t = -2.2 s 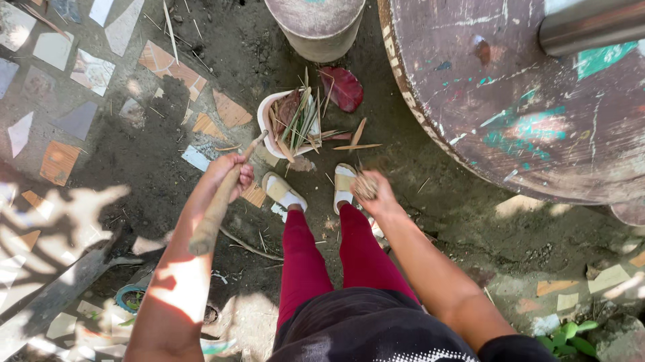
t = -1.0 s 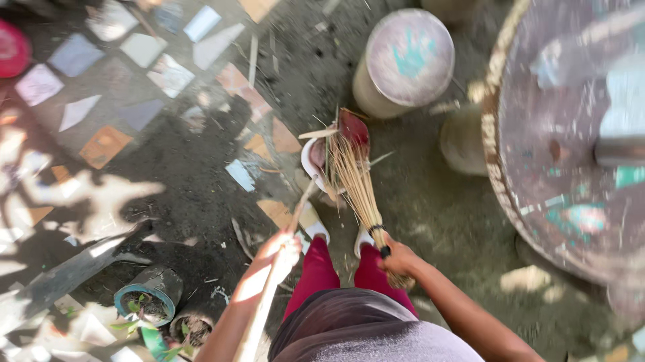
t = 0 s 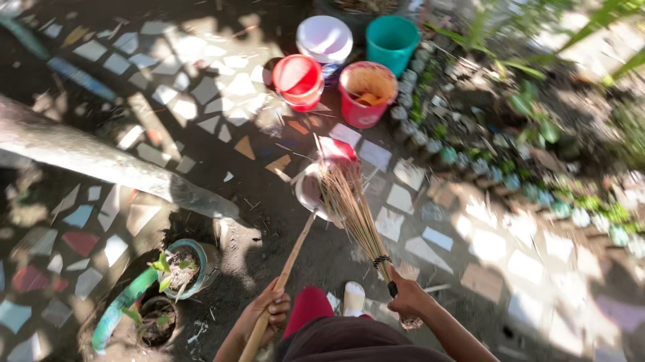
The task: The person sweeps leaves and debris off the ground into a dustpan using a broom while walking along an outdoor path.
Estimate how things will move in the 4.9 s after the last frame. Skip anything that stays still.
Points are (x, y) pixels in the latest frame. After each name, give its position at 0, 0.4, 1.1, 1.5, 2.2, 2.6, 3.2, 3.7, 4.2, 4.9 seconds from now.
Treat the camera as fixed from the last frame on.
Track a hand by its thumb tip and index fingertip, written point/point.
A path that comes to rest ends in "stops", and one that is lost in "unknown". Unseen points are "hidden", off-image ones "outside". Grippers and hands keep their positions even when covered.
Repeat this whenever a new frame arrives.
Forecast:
white dustpan with long wooden handle: (315, 201) (231, 128) (100, 14) outside outside outside outside outside outside outside
stick hand broom: (363, 227) (284, 142) (168, 37) (92, 10) outside outside outside outside outside outside
large red leaf: (339, 153) (242, 92) (102, 0) outside outside outside outside outside outside outside
bunch of dry leaves and grass: (326, 183) (231, 109) outside outside outside outside outside outside outside outside
left hand: (279, 290)/(286, 275) (231, 197)/(235, 192) (121, 60)/(128, 62) (45, 16)/(49, 21) outside outside outside outside outside outside
right hand: (391, 305)/(394, 261) (330, 188)/(322, 159) (221, 56)/(208, 42) (147, 11)/(129, 6) outside outside outside outside outside outside

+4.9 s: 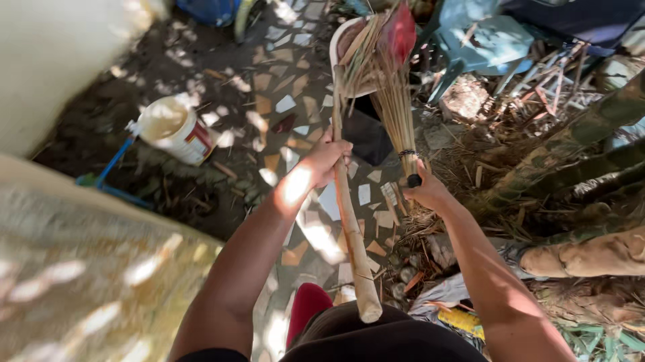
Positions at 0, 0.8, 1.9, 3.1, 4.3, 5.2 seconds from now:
white dustpan with long wooden handle: (349, 70) (369, 39) (368, 53) outside outside outside
stick hand broom: (399, 121) (385, 122) (377, 145) (362, 7) (387, 4) (385, 2)
left hand: (352, 145)/(347, 131) (313, 106)/(314, 110) (268, 156)/(264, 159) (248, 32)/(251, 34) outside outside
right hand: (406, 193)/(422, 158) (396, 176)/(408, 168) (372, 205)/(395, 193) (360, 34)/(365, 36) (372, 6)/(378, 14) (361, 1)/(374, 10)

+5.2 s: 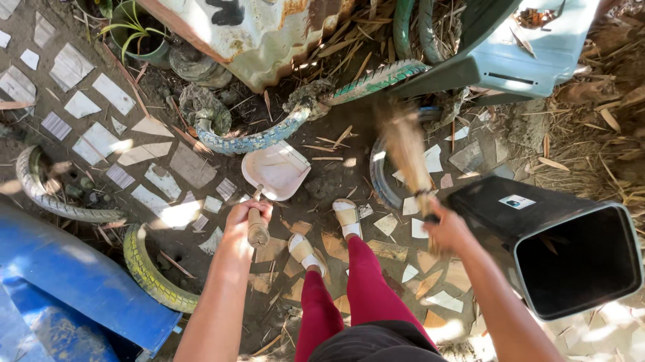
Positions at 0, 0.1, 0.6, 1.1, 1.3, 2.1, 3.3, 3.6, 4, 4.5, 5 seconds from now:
white dustpan with long wooden handle: (272, 174) (274, 174) (283, 172) (268, 174) (255, 177) (195, 204) (161, 219) (162, 225) (141, 230) (131, 216) (132, 218)
stick hand broom: (413, 166) (419, 154) (403, 185) (359, 187) (330, 186) (268, 216) (229, 218) (238, 202) (233, 239) (253, 292) (204, 259)
left hand: (258, 198)/(258, 200) (260, 199)/(261, 199) (274, 215)/(275, 220) (265, 214)/(271, 219) (262, 215)/(269, 221) (177, 259)/(179, 264) (140, 260)/(145, 260) (133, 269)/(140, 267) (110, 282)/(109, 288) (79, 261)/(85, 264) (93, 249)/(89, 252)
right hand: (421, 228)/(431, 203) (420, 201)/(429, 181) (428, 250)/(431, 218) (376, 252)/(384, 225) (328, 232)/(340, 214) (269, 263)/(284, 240) (256, 265)/(255, 236) (261, 256)/(263, 223) (261, 305)/(270, 272) (248, 296)/(242, 297) (185, 323)/(214, 294)

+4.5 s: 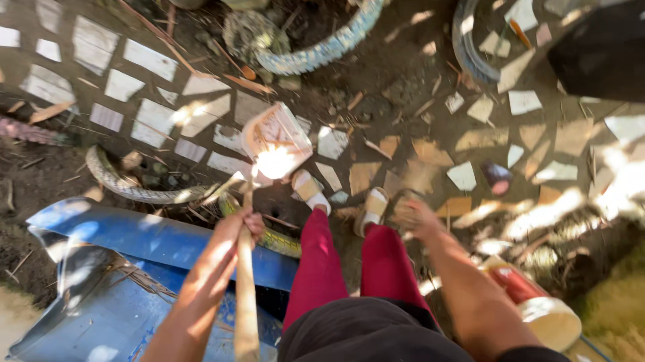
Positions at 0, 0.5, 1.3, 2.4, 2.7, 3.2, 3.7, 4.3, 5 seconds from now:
white dustpan with long wooden handle: (274, 147) (271, 153) (176, 185) (141, 164) (129, 163) (135, 172) (138, 191) outside outside
stick hand broom: (411, 196) (362, 171) (244, 159) (135, 47) (164, 99) (156, 116) (170, 150) outside outside
left hand: (247, 208)/(251, 212) (247, 198)/(245, 201) (159, 227)/(165, 222) (174, 218)/(175, 224) (157, 211)/(157, 214) (155, 219)/(157, 221) (162, 233)/(163, 229) (88, 250)/(87, 239) outside
right hand: (408, 202)/(402, 206) (376, 236)/(385, 203) (259, 196)/(267, 187) (180, 78)/(172, 54) (228, 97)/(210, 76) (211, 111)/(192, 96) (222, 141)/(205, 128) outside outside

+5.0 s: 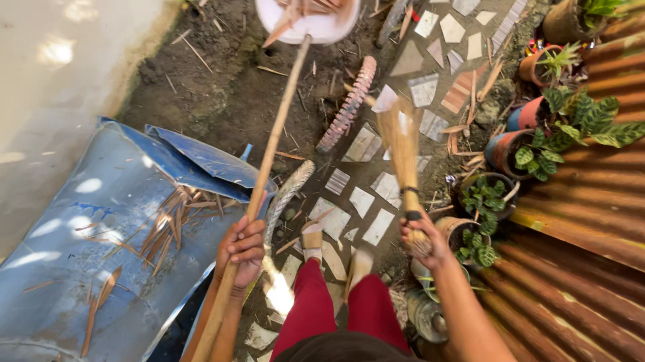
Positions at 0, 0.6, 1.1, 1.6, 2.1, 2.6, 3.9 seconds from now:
white dustpan with long wooden handle: (307, 22) outside outside (273, 169) (198, 99) (185, 14) outside
stick hand broom: (406, 166) (439, 82) (443, 65) (362, 218) (336, 126) (324, 56) (352, 10)
left hand: (244, 219)/(267, 197) (331, 193)/(336, 167) (327, 192)/(328, 165) (313, 260)/(307, 233) (310, 284)/(309, 265) (310, 187)/(303, 165) (279, 144)/(286, 129)
right hand: (414, 224)/(411, 205) (451, 148)/(452, 126) (459, 156)/(467, 124) (398, 221)/(386, 207) (394, 167)/(377, 147) (354, 86)/(348, 81) outside/(383, 1)

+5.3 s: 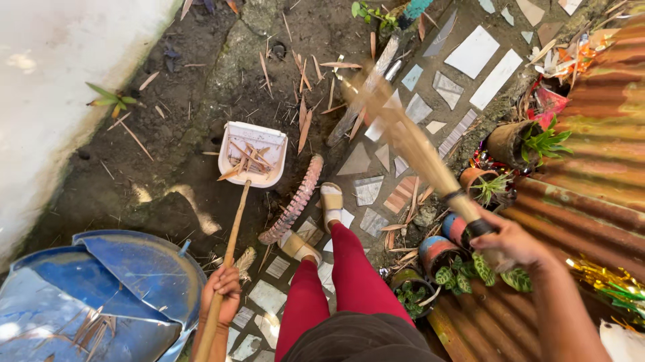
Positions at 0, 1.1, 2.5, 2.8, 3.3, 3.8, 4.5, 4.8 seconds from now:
white dustpan with long wooden handle: (252, 161) (274, 139) (244, 147) (249, 146) (235, 133) (231, 117) (230, 113) (225, 115)
stick hand broom: (423, 156) (393, 161) (367, 183) (368, 170) (337, 101) (327, 90) (343, 70) (356, 82)
green leafy sprig: (373, 14) (373, 14) (373, 14) (373, 14) (373, 14) (373, 14) (333, 34) (254, 124)
left hand: (222, 265)/(223, 267) (228, 212)/(230, 216) (216, 212)/(212, 217) (211, 206)/(206, 211) (201, 198)/(198, 204) (185, 173)/(188, 179) (193, 173)/(197, 179) (199, 165)/(202, 170)
right hand: (476, 244)/(472, 204) (411, 219)/(411, 194) (359, 252)/(365, 227) (360, 240)/(366, 212) (331, 183)/(351, 157) (334, 123)/(338, 120) (362, 100)/(361, 98) (385, 120)/(389, 112)

